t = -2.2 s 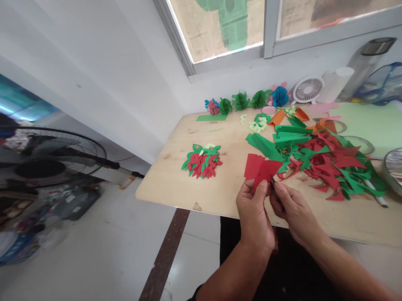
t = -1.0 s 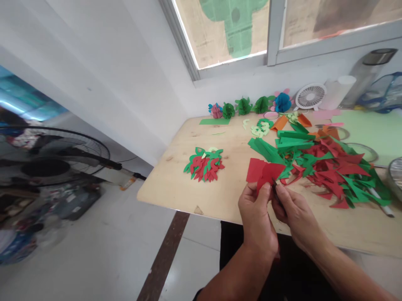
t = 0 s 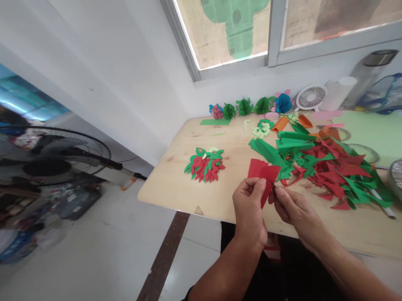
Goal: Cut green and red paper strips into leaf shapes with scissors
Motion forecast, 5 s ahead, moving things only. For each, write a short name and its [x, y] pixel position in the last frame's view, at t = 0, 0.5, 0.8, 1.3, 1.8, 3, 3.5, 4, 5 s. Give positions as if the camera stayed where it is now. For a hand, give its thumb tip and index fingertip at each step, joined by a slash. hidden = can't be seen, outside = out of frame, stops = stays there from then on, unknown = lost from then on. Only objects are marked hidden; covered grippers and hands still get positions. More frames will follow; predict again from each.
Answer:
red paper leaf piece: [268, 181] [267, 183] [269, 184] [270, 185] [269, 186] [273, 187] [273, 189] [273, 187] [272, 184]
left hand: [266, 180]/[264, 185] [266, 181]/[263, 187] [268, 182]/[266, 189] [268, 180]/[263, 183] [268, 181]/[264, 186] [271, 181]/[265, 184] [270, 184]/[267, 191] [269, 183]/[269, 192] [273, 182]/[267, 188]
right hand: [274, 186]/[272, 205] [274, 187]/[273, 206] [275, 188]/[277, 206] [276, 188]/[284, 208] [275, 188]/[285, 209] [276, 190]/[280, 208] [275, 190]/[273, 206] [276, 190]/[267, 203] [275, 191]/[271, 203]

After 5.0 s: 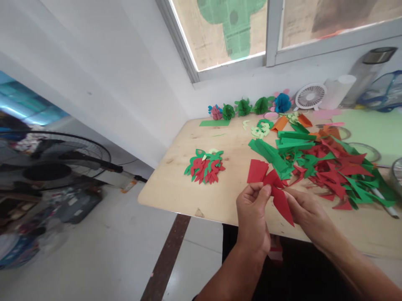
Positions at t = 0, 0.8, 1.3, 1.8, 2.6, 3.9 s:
small dark scissors: hidden hidden [298, 194] [298, 182] [287, 192] [287, 188]
red paper leaf piece: [273, 186] [271, 188] [277, 196] [259, 186] [268, 190] [267, 181]
left hand: [273, 184]/[267, 189] [269, 187]/[265, 191] [277, 199]/[271, 203] [254, 185]/[251, 188] [266, 187]/[266, 187] [263, 186]/[259, 187]
right hand: [276, 193]/[272, 205] [276, 195]/[268, 204] [280, 198]/[281, 198] [280, 185]/[277, 187] [271, 193]/[275, 199] [278, 192]/[275, 197]

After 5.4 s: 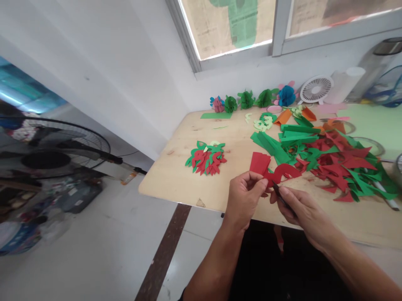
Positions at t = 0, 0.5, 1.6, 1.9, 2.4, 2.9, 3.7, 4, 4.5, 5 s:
small dark scissors: [278, 191] [277, 190] [275, 190] [275, 188] [274, 185] [275, 180] [276, 184] stops
red paper leaf piece: [273, 178] [272, 177] [271, 180] [270, 180] [264, 172] [265, 174] stops
left hand: [270, 179]/[268, 184] [269, 179]/[267, 184] [268, 180]/[266, 185] [268, 180]/[266, 185] [261, 178]/[258, 182] [269, 185]/[264, 189] [269, 182]/[264, 186] stops

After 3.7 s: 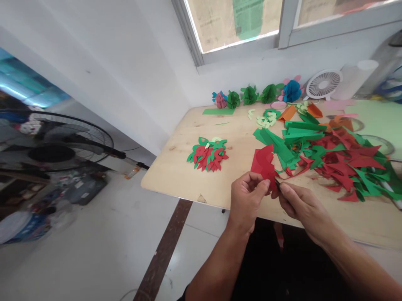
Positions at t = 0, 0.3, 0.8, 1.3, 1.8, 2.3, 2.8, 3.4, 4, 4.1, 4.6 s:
small dark scissors: [278, 182] [278, 182] [278, 182] [278, 182] [278, 185] [278, 185] [276, 182] [289, 181] [289, 180] [292, 178] [285, 162]
red paper leaf piece: [268, 172] [268, 172] [268, 172] [269, 172] [270, 174] [269, 175] [268, 176] [241, 156] stops
folded red paper strip: [257, 160] [257, 160] [257, 160] [257, 160] [257, 160] [257, 160] [257, 160] [257, 160] [265, 161] [266, 161] [268, 165]
left hand: [272, 180]/[266, 183] [272, 179]/[267, 183] [272, 180]/[267, 183] [273, 180]/[267, 183] [275, 182]/[269, 186] [272, 179]/[266, 180] [271, 179]/[266, 181] [237, 161]/[237, 159] [257, 171]/[256, 170] [256, 171]/[257, 171] [261, 173]/[259, 175]
right hand: [280, 183]/[278, 203] [279, 183]/[279, 203] [278, 183]/[275, 200] [277, 183]/[275, 200] [278, 184]/[278, 202] [277, 184]/[276, 201] [276, 185]/[277, 200] [285, 186]/[286, 197] [282, 184]/[281, 191] [283, 180]/[281, 185] [274, 163]/[277, 167]

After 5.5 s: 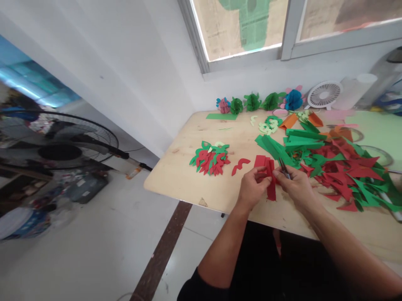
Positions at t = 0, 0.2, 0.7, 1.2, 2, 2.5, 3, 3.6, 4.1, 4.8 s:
small dark scissors: [284, 169] [287, 170] [293, 170] [282, 173] [280, 170] [279, 171] [283, 172] [281, 181] [284, 195] [283, 198]
folded red paper strip: [271, 179] [270, 180] [266, 177] [267, 173] [266, 177] [268, 178] [262, 178] [255, 184] [249, 193] [249, 203]
folded red paper strip: hidden hidden [278, 177] [289, 167] stops
left hand: [272, 178]/[268, 169] [270, 177]/[266, 169] [262, 175]/[257, 170] [265, 177]/[262, 169] [264, 179]/[263, 172] [265, 182]/[262, 172] [263, 177]/[257, 181] [251, 180]/[250, 184] [246, 185]/[244, 189] [259, 202]/[246, 185]
right hand: [273, 171]/[275, 176] [274, 171]/[276, 175] [282, 168]/[284, 174] [271, 174]/[269, 177] [267, 174]/[269, 178] [266, 175]/[276, 183] [268, 174]/[270, 176] [266, 183]/[274, 194] [267, 198]/[267, 196] [265, 201]/[272, 207]

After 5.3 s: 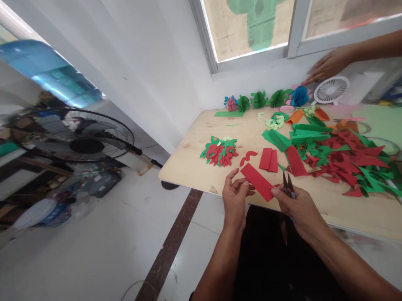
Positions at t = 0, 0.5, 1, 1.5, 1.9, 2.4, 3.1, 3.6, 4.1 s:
small dark scissors: [288, 186] [289, 198] [292, 205] [284, 207] [283, 210] [283, 212] [286, 210] [287, 212] [287, 213]
folded red paper strip: [258, 182] [258, 193] [262, 195] [263, 197] [264, 199] [265, 199] [268, 200] [268, 203] [268, 204]
left hand: [250, 181]/[238, 169] [252, 192]/[239, 178] [264, 211]/[243, 189] [269, 216]/[262, 198] [269, 217]/[263, 201] [266, 214]/[263, 202] [266, 215]/[265, 204] [264, 221]/[264, 208] [265, 223]/[264, 209]
right hand: [270, 187]/[278, 196] [271, 200]/[278, 209] [272, 204]/[277, 210] [270, 207]/[270, 212] [270, 211]/[270, 214] [271, 214]/[270, 218] [273, 209]/[282, 226] [272, 214]/[278, 224] [270, 218]/[277, 226]

